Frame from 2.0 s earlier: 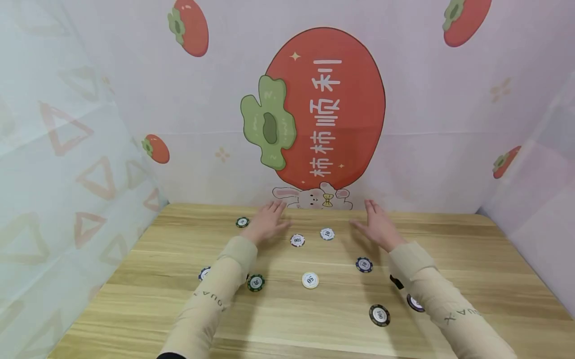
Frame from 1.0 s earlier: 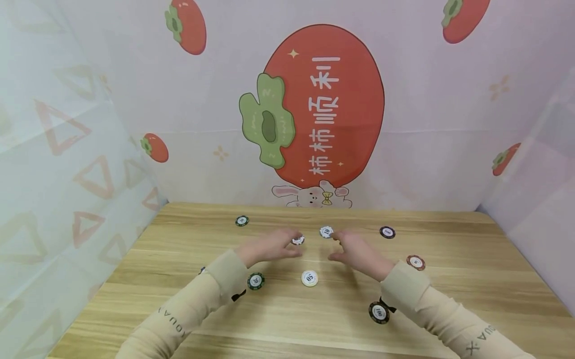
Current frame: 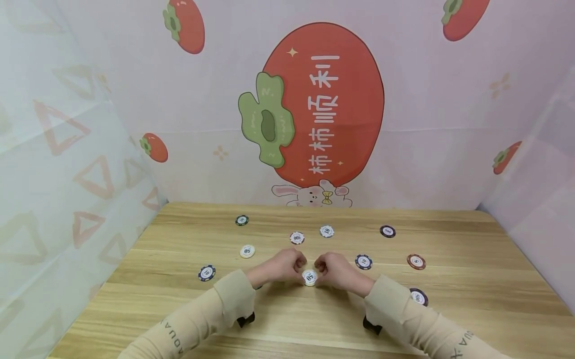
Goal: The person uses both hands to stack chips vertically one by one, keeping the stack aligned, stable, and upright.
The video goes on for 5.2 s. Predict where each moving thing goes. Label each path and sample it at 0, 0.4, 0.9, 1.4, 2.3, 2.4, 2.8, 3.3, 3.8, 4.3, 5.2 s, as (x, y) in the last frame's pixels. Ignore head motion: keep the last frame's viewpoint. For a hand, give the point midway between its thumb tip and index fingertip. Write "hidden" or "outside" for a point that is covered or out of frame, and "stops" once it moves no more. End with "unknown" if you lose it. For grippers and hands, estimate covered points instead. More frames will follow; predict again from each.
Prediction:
white 50 poker chip: (309, 277) (310, 278) (312, 288) (315, 300) (318, 314) stops
black 100 poker chip: (379, 312) (379, 312) (379, 312) (379, 312) (379, 312) (379, 312) (379, 312) (379, 312) (379, 312) (373, 314) (335, 311)
left hand: (301, 275) (303, 281) (305, 291) (308, 303) (311, 318) stops
right hand: (311, 278) (311, 281) (312, 290) (315, 303) (327, 314) (332, 314) (356, 308) (371, 316) (373, 313) (365, 310) (333, 308)

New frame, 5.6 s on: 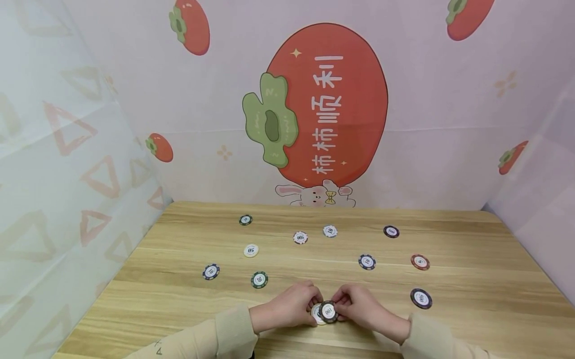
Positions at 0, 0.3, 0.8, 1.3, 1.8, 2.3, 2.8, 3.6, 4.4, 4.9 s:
purple 500 poker chip: (421, 298) (421, 298) (421, 298) (421, 298) (421, 298) (421, 298) (421, 298) (417, 299) (379, 295) (355, 294)
right hand: (329, 310) (325, 311) (322, 312) (329, 312) (351, 302) (385, 296) (405, 297) (410, 298) (373, 291) (350, 291)

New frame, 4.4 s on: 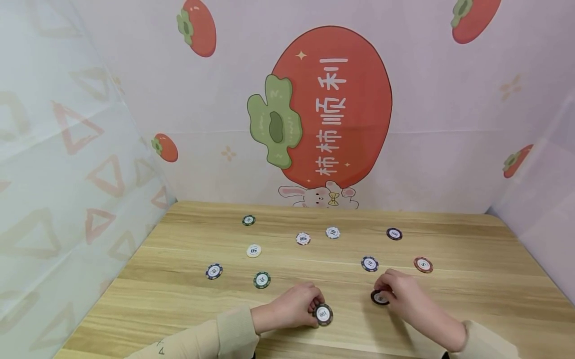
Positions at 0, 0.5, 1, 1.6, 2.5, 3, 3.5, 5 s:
purple 500 poker chip: (382, 297) (358, 295) (340, 304) (330, 311) (324, 313) stops
right hand: (376, 293) (353, 293) (337, 299) (328, 307) (324, 317) (324, 316) (338, 289) (365, 264)

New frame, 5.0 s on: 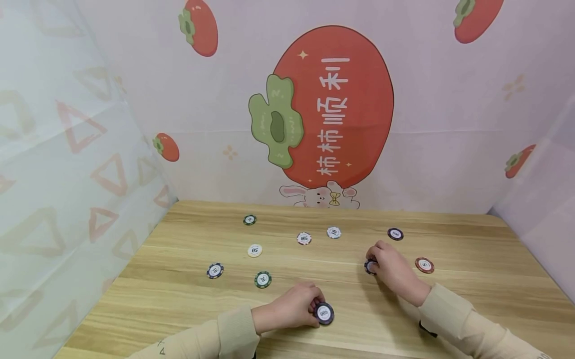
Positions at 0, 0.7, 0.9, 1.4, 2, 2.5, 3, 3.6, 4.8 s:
blue 10 poker chip: (372, 266) (361, 279) (355, 285) (344, 295) (334, 306) (328, 311) stops
right hand: (366, 264) (355, 276) (349, 280) (339, 290) (332, 300) (327, 307) (325, 310) (334, 299) (392, 265)

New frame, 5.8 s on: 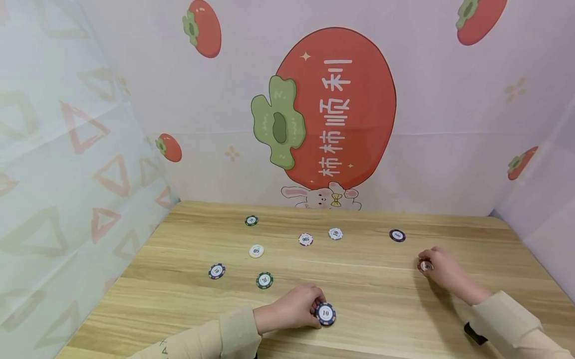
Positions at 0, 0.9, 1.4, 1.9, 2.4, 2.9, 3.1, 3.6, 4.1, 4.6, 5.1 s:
red 5 poker chip: (426, 265) (416, 268) (394, 275) (369, 282) (352, 293) (340, 303) (338, 306) (329, 311) stops
right hand: (420, 266) (408, 269) (389, 271) (366, 278) (349, 288) (337, 300) (335, 302) (328, 309) (330, 305) (350, 275) (367, 250)

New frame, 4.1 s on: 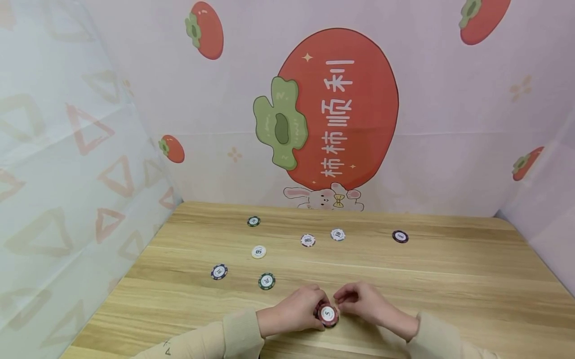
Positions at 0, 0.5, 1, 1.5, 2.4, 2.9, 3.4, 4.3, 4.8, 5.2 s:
purple 500 poker chip: (400, 236) (400, 236) (400, 236) (400, 236) (400, 237) (399, 242) (391, 255) (367, 277) (354, 288) (344, 299)
right hand: (332, 307) (353, 276) (370, 251) (382, 237) (394, 234) (393, 241) (386, 253) (360, 273) (348, 283) (339, 294)

